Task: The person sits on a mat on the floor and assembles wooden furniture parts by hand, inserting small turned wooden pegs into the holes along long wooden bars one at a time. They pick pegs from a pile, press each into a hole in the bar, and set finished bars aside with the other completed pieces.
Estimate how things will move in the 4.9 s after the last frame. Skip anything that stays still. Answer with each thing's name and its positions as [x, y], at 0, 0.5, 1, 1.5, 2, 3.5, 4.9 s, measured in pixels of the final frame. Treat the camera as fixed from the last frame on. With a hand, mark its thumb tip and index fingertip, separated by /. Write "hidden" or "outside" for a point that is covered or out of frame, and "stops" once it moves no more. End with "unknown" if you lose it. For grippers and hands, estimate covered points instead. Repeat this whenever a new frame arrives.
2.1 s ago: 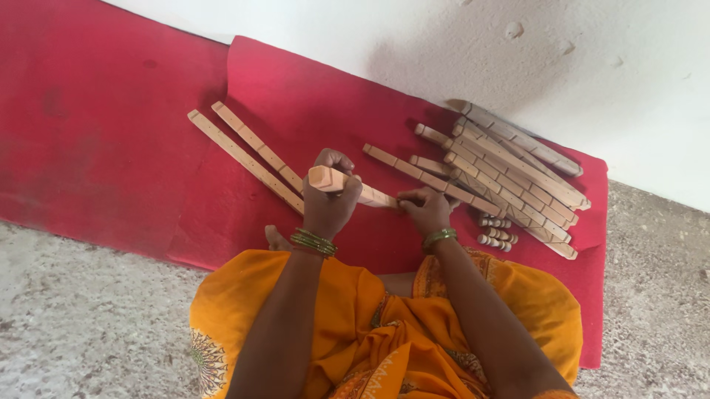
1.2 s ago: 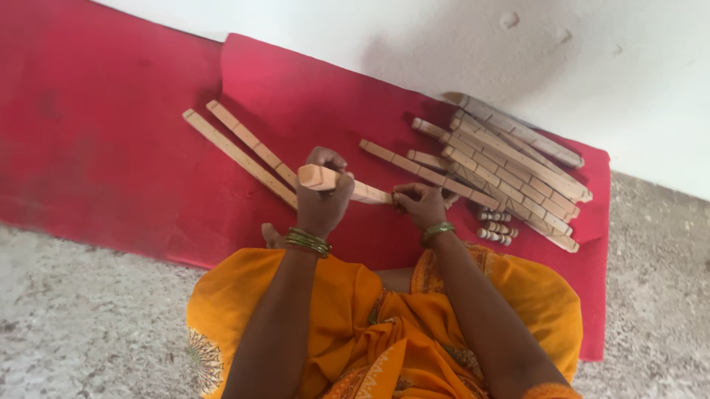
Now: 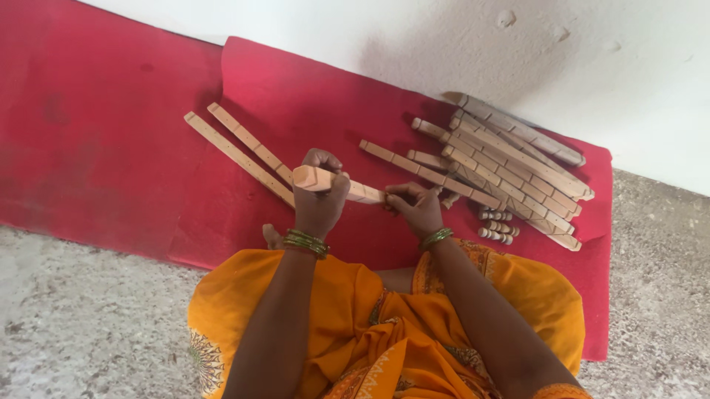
long grooved wooden bar: [345, 188] [348, 187] [356, 190] [353, 190] [350, 174] [356, 195] [355, 196]
small brown sandpaper piece: [387, 199] [370, 195] [392, 202] [403, 203] [400, 194] [397, 198] [397, 200]
left hand: [343, 176]/[336, 169] [346, 178]/[341, 170] [353, 179]/[347, 173] [352, 178]/[344, 171] [327, 159]/[332, 156] [324, 178]/[338, 194] [321, 188]/[333, 200]
right hand: [389, 196]/[386, 190] [378, 195]/[373, 188] [393, 198]/[390, 194] [401, 197]/[397, 192] [402, 188]/[401, 182] [396, 194]/[394, 190] [395, 197]/[394, 197]

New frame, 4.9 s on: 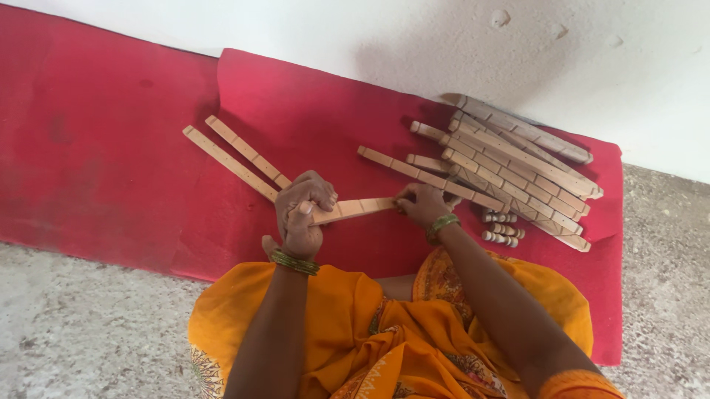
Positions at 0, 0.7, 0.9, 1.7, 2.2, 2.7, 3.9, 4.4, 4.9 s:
long grooved wooden bar: [347, 208] [339, 210] [344, 208] [340, 205] [345, 202] [339, 204] [340, 192] [333, 203] [341, 196]
small brown sandpaper piece: [398, 204] [358, 209] [387, 201] [354, 204] [403, 196] [352, 202] [393, 190] [345, 202] [394, 191]
left hand: [308, 202]/[324, 211] [307, 203]/[323, 211] [306, 200]/[323, 209] [313, 197]/[327, 204] [310, 196]/[324, 204] [307, 195]/[323, 201] [306, 177]/[315, 184] [318, 189]/[334, 186] [302, 185]/[315, 194]
right hand: [396, 200]/[395, 200] [364, 210]/[363, 207] [386, 196]/[384, 195] [360, 202]/[358, 200] [399, 190]/[398, 189] [355, 198]/[352, 196] [394, 181]/[391, 181] [352, 203]/[349, 200] [395, 183]/[392, 181]

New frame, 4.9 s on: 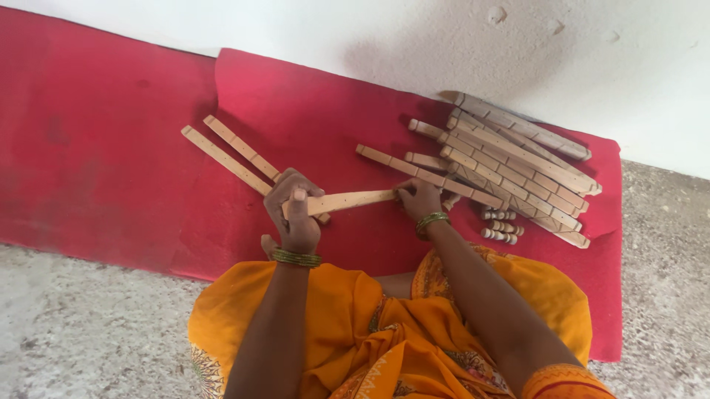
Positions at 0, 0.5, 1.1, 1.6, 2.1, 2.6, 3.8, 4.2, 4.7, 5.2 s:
long grooved wooden bar: [343, 201] [325, 203] [342, 201] [340, 203] [343, 181] [344, 186] [327, 183] [347, 201] [348, 212] [347, 215]
small brown sandpaper piece: [397, 195] [334, 203] [390, 196] [368, 199] [403, 190] [395, 196] [416, 196] [409, 198] [373, 211] [387, 212]
left hand: [303, 191]/[317, 199] [297, 190]/[311, 199] [303, 189]/[315, 198] [297, 191]/[309, 203] [367, 188]/[346, 166] [368, 198]/[363, 183] [343, 184]/[349, 178] [362, 209]/[364, 197] [371, 218]/[359, 205] [369, 220]/[356, 209]
right hand: [398, 188]/[395, 186] [342, 199]/[338, 195] [388, 185]/[385, 184] [368, 189]/[363, 187] [400, 178]/[397, 179] [391, 188]/[388, 187] [419, 181]/[415, 180] [410, 184]/[407, 183] [377, 207]/[373, 203] [388, 208]/[385, 206]

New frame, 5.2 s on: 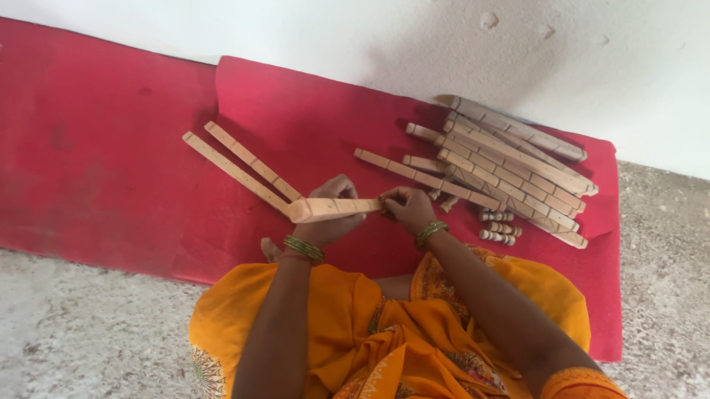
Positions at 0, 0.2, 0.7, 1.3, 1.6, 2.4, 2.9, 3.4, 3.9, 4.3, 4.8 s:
small brown sandpaper piece: [383, 205] [366, 211] [387, 204] [389, 205] [374, 206] [368, 208] [393, 204] [393, 205] [376, 206] [392, 200] [379, 225]
left hand: [363, 212]/[351, 201] [370, 211]/[354, 203] [365, 215]/[352, 202] [366, 216]/[352, 205] [369, 214]/[352, 203] [366, 216]/[351, 204] [366, 217]/[351, 204] [366, 218]/[352, 206] [366, 217]/[351, 206] [371, 210]/[358, 196] [359, 200]/[340, 178]
right hand: [384, 200]/[380, 198] [372, 210]/[369, 205] [385, 197]/[383, 196] [387, 197]/[384, 195] [376, 202]/[372, 199] [371, 202]/[366, 198] [390, 200]/[386, 197] [388, 201]/[386, 199] [376, 205]/[372, 201] [392, 198]/[389, 192] [377, 223]/[375, 213]

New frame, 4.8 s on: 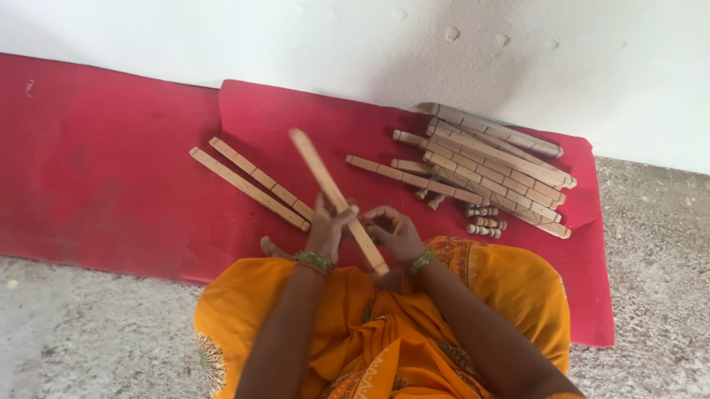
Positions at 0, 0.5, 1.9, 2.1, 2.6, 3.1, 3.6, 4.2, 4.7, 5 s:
long grooved wooden bar: [338, 202] [376, 233] [391, 235] stops
small brown sandpaper piece: [371, 228] [392, 267] [392, 249] [394, 288] [390, 223] [392, 214] [395, 282] [393, 260] [386, 209] [394, 278]
left hand: [351, 205]/[333, 186] [361, 235]/[389, 242] [381, 260]/[400, 265] [383, 263]/[402, 266] [381, 263]/[396, 266] [382, 262]/[396, 265] [386, 265]/[403, 265] [386, 263]/[401, 265] [380, 260]/[396, 266] [384, 266]/[403, 267]
right hand: [369, 227]/[366, 217] [394, 262]/[388, 258] [395, 248]/[394, 257] [400, 288]/[397, 290] [388, 223]/[388, 232] [389, 213]/[387, 215] [402, 280]/[401, 281] [394, 258]/[396, 265] [384, 208]/[381, 214] [396, 275]/[400, 281]

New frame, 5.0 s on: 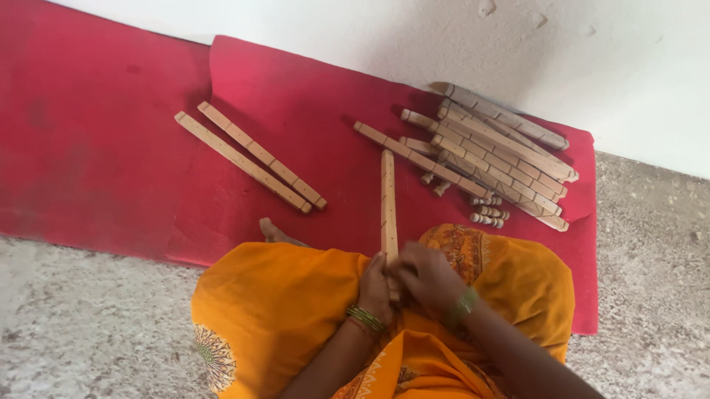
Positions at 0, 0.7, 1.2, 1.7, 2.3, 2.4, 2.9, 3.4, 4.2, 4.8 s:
long grooved wooden bar: [389, 224] [387, 221] [384, 222] [386, 220] [387, 219] [386, 220] [384, 218] [384, 218] [387, 233] [382, 247]
small brown sandpaper piece: [390, 268] [389, 255] [385, 202] [388, 261] [389, 271] [388, 267] [385, 229] [389, 196] [415, 180] [389, 206]
left hand: [378, 255]/[398, 257] [378, 251]/[394, 256] [375, 245]/[391, 255] [377, 247]/[395, 261] [376, 249]/[397, 259] [376, 248]/[397, 257] [375, 247]/[394, 256] [375, 239]/[391, 246] [386, 221]/[398, 233] [375, 224]/[390, 219]
right hand: [393, 265]/[397, 272] [391, 255]/[393, 262] [385, 200]/[382, 201] [391, 259]/[388, 263] [392, 270]/[391, 275] [393, 267]/[390, 271] [388, 231]/[386, 237] [388, 196]/[382, 198] [412, 165]/[408, 160] [387, 202]/[385, 200]

